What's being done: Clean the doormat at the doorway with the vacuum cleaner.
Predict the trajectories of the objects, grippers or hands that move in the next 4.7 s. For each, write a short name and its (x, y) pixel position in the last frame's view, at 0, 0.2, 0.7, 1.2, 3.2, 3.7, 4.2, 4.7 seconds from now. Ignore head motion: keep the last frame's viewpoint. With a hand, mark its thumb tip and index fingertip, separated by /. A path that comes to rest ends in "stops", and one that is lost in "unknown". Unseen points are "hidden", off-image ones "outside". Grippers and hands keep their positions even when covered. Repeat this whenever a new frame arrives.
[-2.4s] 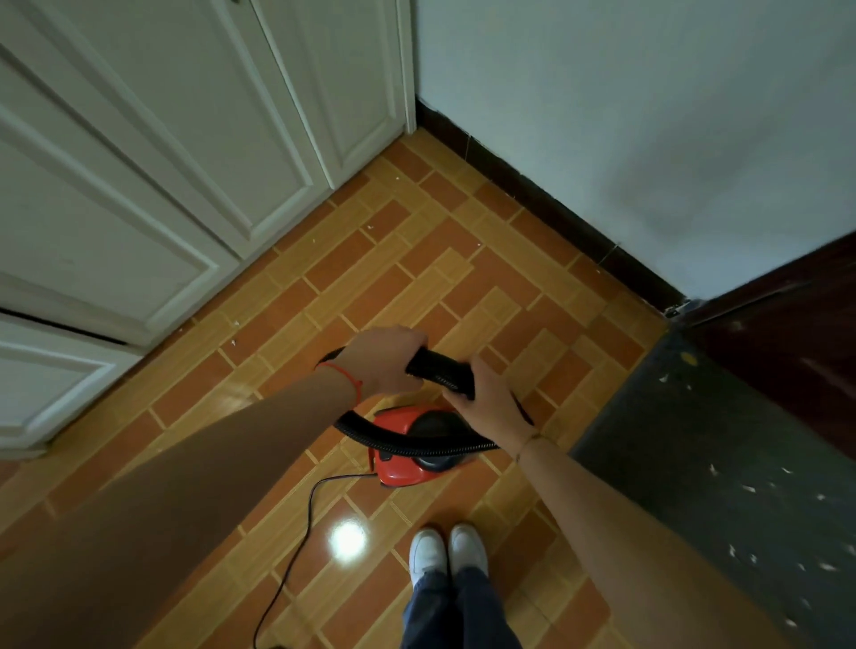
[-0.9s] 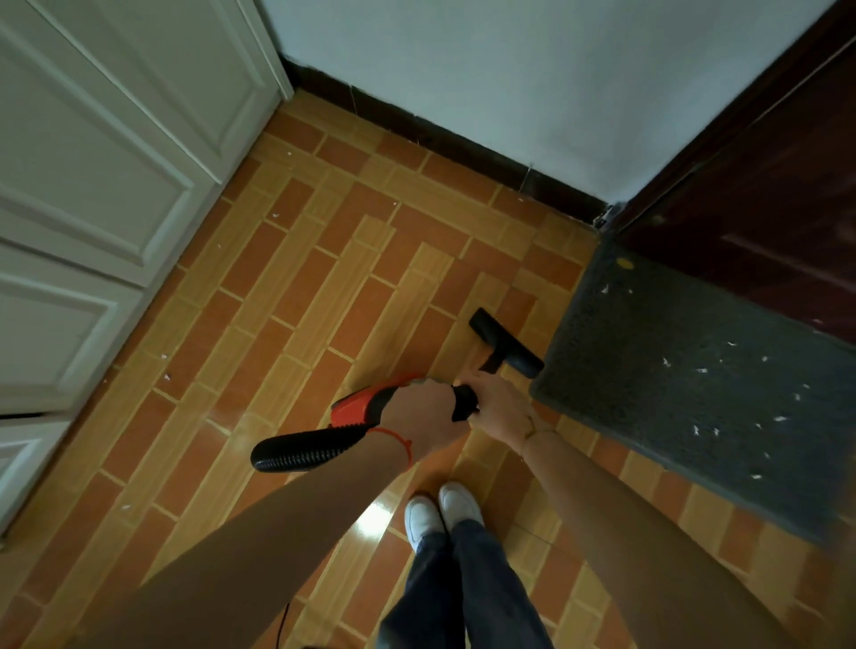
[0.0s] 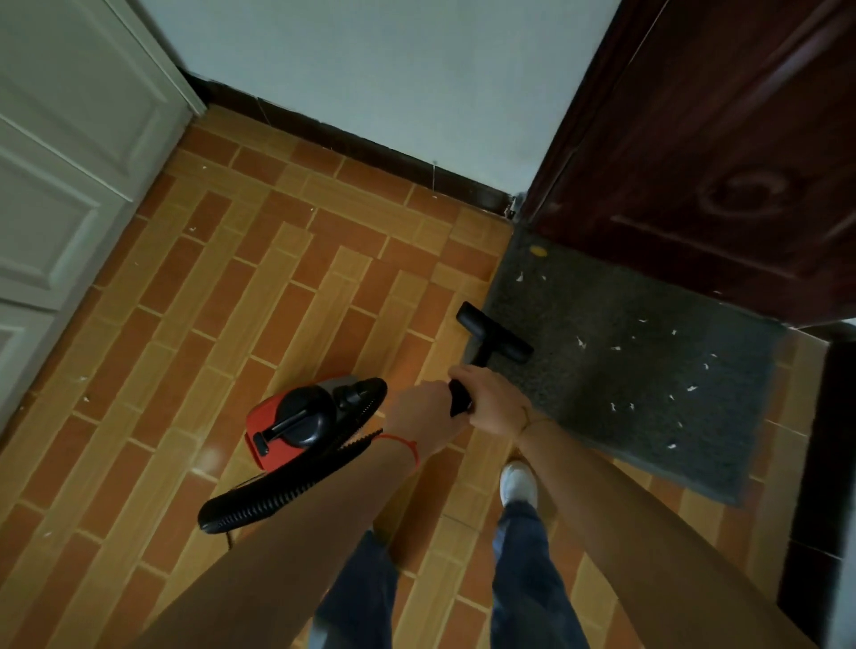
red vacuum cleaner with black hose and wand: (460, 395) (498, 389) (541, 359) (555, 351) (547, 451) (594, 381) (619, 329) (617, 321)
left hand: (459, 406)/(441, 420) (499, 396)/(484, 411) (546, 367)/(540, 380) (558, 358)/(551, 367) (560, 478)/(535, 460) (616, 394)/(597, 393) (640, 342)/(624, 342) (640, 330)/(631, 336)
right hand: (455, 403)/(457, 396) (492, 399)/(492, 390) (541, 363)/(536, 361) (554, 352)/(544, 346) (563, 430)/(543, 417) (601, 360)/(583, 352) (626, 303)/(605, 298) (618, 311)/(604, 302)

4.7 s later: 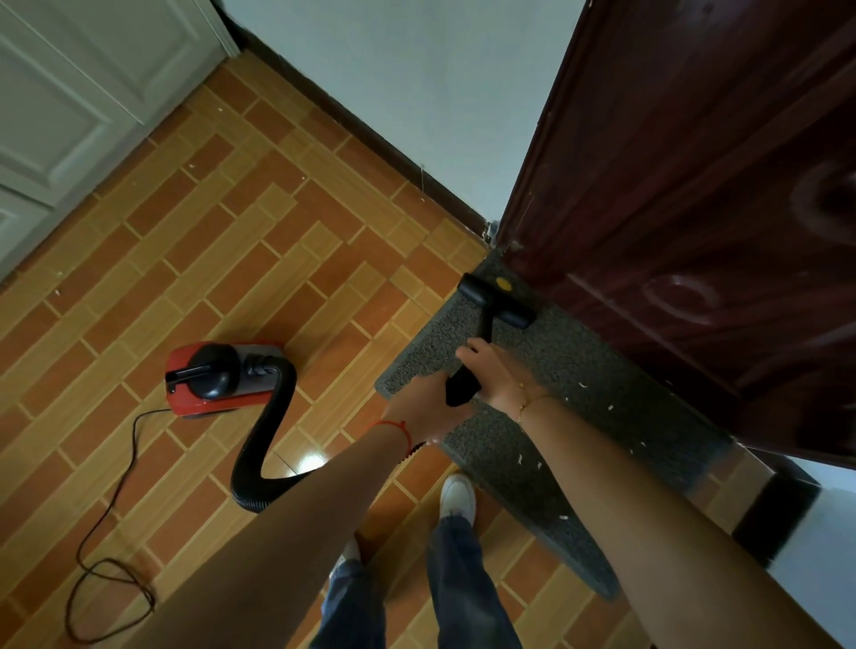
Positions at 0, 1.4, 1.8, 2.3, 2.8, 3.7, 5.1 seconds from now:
red vacuum cleaner with black hose and wand: (461, 385) (343, 478) (351, 465) (374, 460) (432, 419) (434, 427) (416, 460)
left hand: (465, 402)/(458, 405) (345, 488)/(314, 514) (350, 475)/(326, 483) (370, 472)/(347, 472) (434, 427)/(412, 436) (434, 440)/(416, 449) (410, 476)/(393, 482)
right hand: (479, 375)/(468, 361) (365, 472)/(360, 452) (373, 456)/(365, 444) (391, 445)/(386, 435) (451, 404)/(439, 396) (448, 409)/(443, 405) (433, 439)/(426, 435)

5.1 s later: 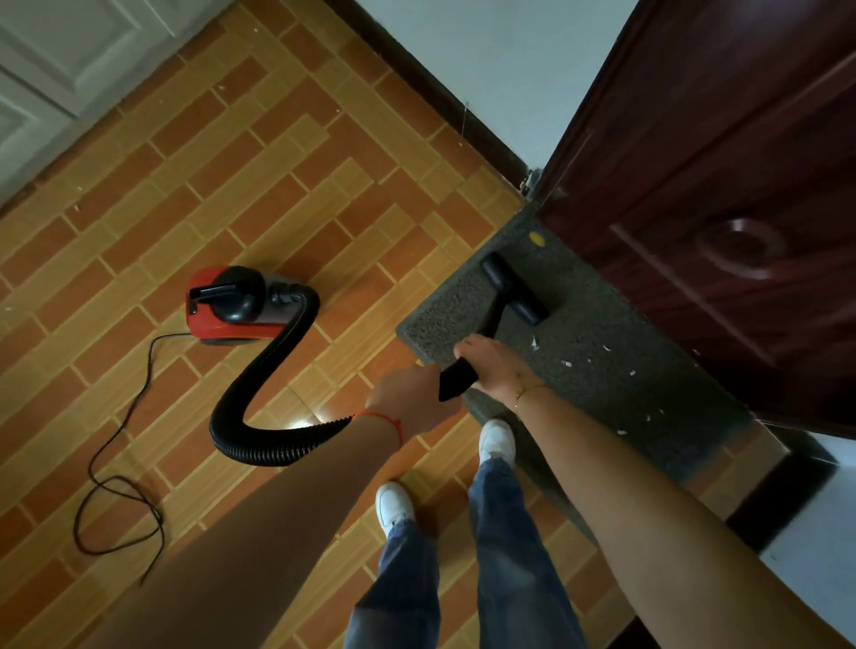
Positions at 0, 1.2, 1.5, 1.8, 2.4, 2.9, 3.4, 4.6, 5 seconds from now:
red vacuum cleaner with black hose and wand: (456, 379) (492, 355) (420, 401) (361, 436) (425, 396) (523, 337) (521, 343) (332, 494) (384, 459)
left hand: (453, 389)/(434, 395) (498, 359)/(478, 370) (415, 416)/(392, 422) (351, 454)/(329, 454) (424, 409)/(401, 410) (529, 344)/(510, 355) (530, 349)/(512, 355) (323, 519)/(301, 517) (378, 482)/(356, 480)
right hand: (472, 363)/(464, 359) (502, 346)/(496, 339) (431, 393)/(428, 387) (378, 425)/(377, 418) (443, 386)/(436, 379) (534, 330)/(526, 322) (535, 334)/(524, 325) (362, 477)/(352, 462) (410, 444)/(397, 433)

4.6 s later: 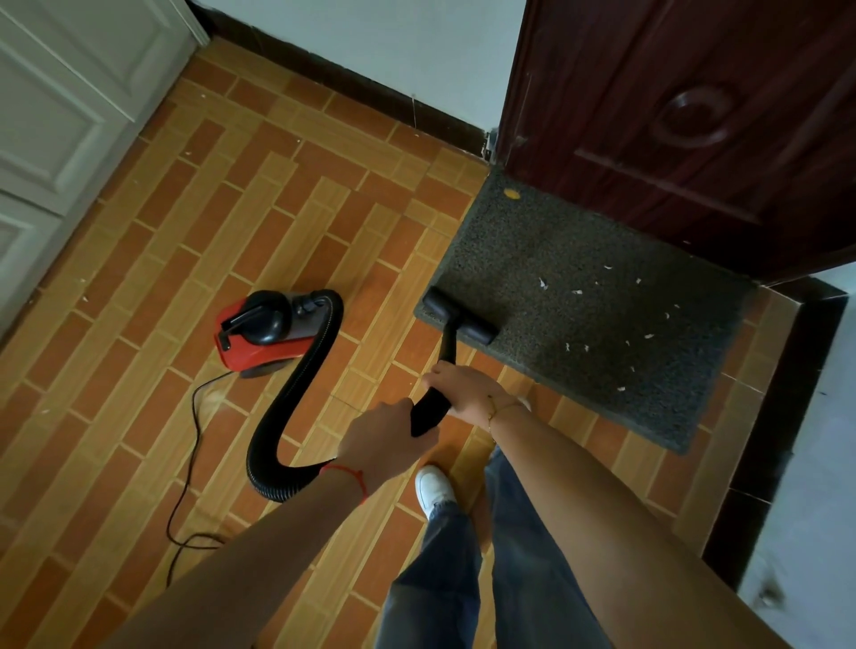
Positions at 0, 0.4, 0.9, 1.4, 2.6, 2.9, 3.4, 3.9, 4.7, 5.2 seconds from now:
red vacuum cleaner with black hose and wand: (429, 411) (462, 371) (522, 285) (563, 216) (498, 354) (478, 400) (490, 400) (556, 323) (609, 232) (579, 269)
left hand: (434, 419)/(413, 428) (468, 379)/(447, 388) (529, 283)/(515, 300) (570, 211)/(560, 226) (508, 356)/(486, 376) (479, 409)/(460, 426) (495, 412)/(475, 422) (570, 323)/(548, 338) (625, 227)/(607, 244) (591, 269)/(576, 286)
right hand: (447, 398)/(434, 390) (478, 358)/(463, 354) (530, 277)/(516, 273) (566, 211)/(555, 210) (504, 350)/(497, 344) (482, 395)/(479, 388) (498, 389)/(493, 386) (561, 314)/(551, 312) (610, 231)/(600, 228) (581, 269)/(572, 266)

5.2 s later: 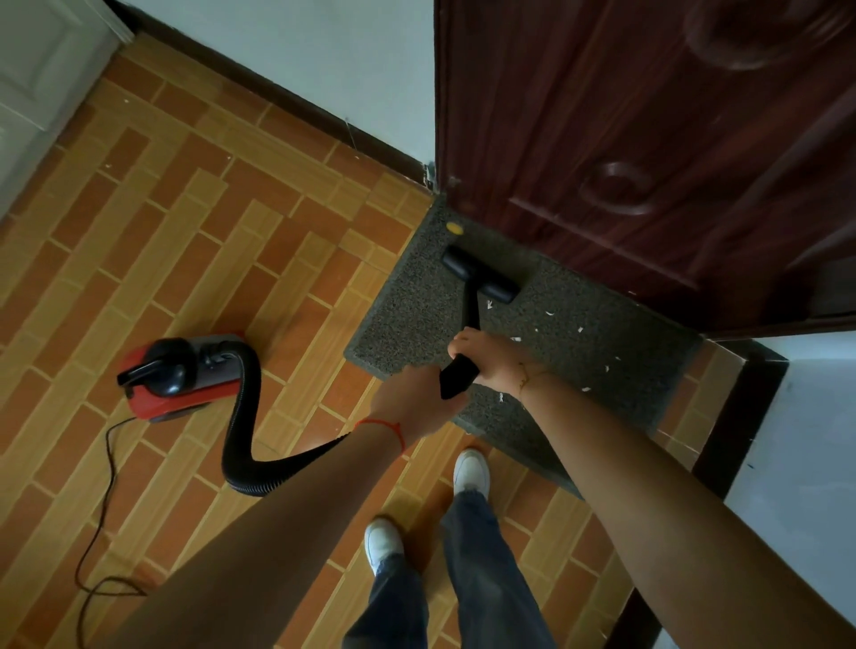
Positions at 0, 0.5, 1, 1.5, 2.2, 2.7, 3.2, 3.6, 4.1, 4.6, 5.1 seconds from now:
red vacuum cleaner with black hose and wand: (457, 376) (391, 462) (342, 509) (404, 460) (500, 348) (505, 346) (448, 429) (380, 518) (341, 572) (380, 521) (468, 412)
left hand: (459, 389)/(441, 407) (385, 485)/(366, 490) (330, 537)/(314, 540) (400, 481)/(380, 484) (507, 356)/(488, 374) (512, 355)/(493, 368) (445, 448)/(427, 464) (376, 547)/(355, 547) (330, 607)/(311, 613) (374, 549)/(356, 553) (470, 425)/(454, 447)
right hand: (469, 367)/(461, 362) (404, 449)/(400, 442) (361, 489)/(358, 481) (420, 439)/(414, 436) (512, 336)/(502, 332) (516, 336)/(506, 331) (461, 415)/(452, 409) (395, 501)/(394, 496) (359, 547)/(359, 542) (399, 498)/(395, 499) (486, 393)/(473, 392)

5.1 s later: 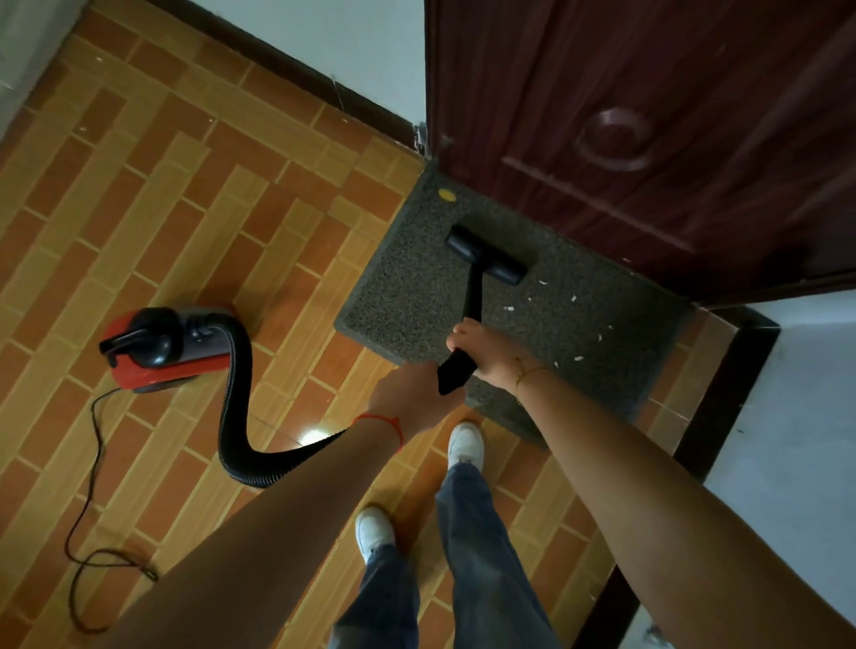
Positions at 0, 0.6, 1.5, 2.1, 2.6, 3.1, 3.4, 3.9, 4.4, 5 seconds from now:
red vacuum cleaner with black hose and wand: (455, 371) (497, 304) (430, 459) (373, 534) (415, 492) (503, 391) (535, 342) (545, 327) (509, 400) (417, 524)
left hand: (456, 381)/(439, 404) (505, 312)/(484, 326) (435, 480)/(410, 484) (366, 568)/(347, 566) (413, 519)/(392, 519) (509, 406)/(488, 419) (546, 355)/(526, 363) (559, 336)/(535, 346) (517, 414)/(495, 423) (420, 555)/(396, 550)
right hand: (473, 353)/(460, 352) (507, 293)/(497, 291) (443, 441)/(440, 439) (387, 515)/(387, 509) (429, 472)/(427, 472) (511, 379)/(506, 377) (542, 334)/(534, 331) (549, 316)/(544, 316) (515, 389)/(510, 385) (427, 500)/(429, 505)

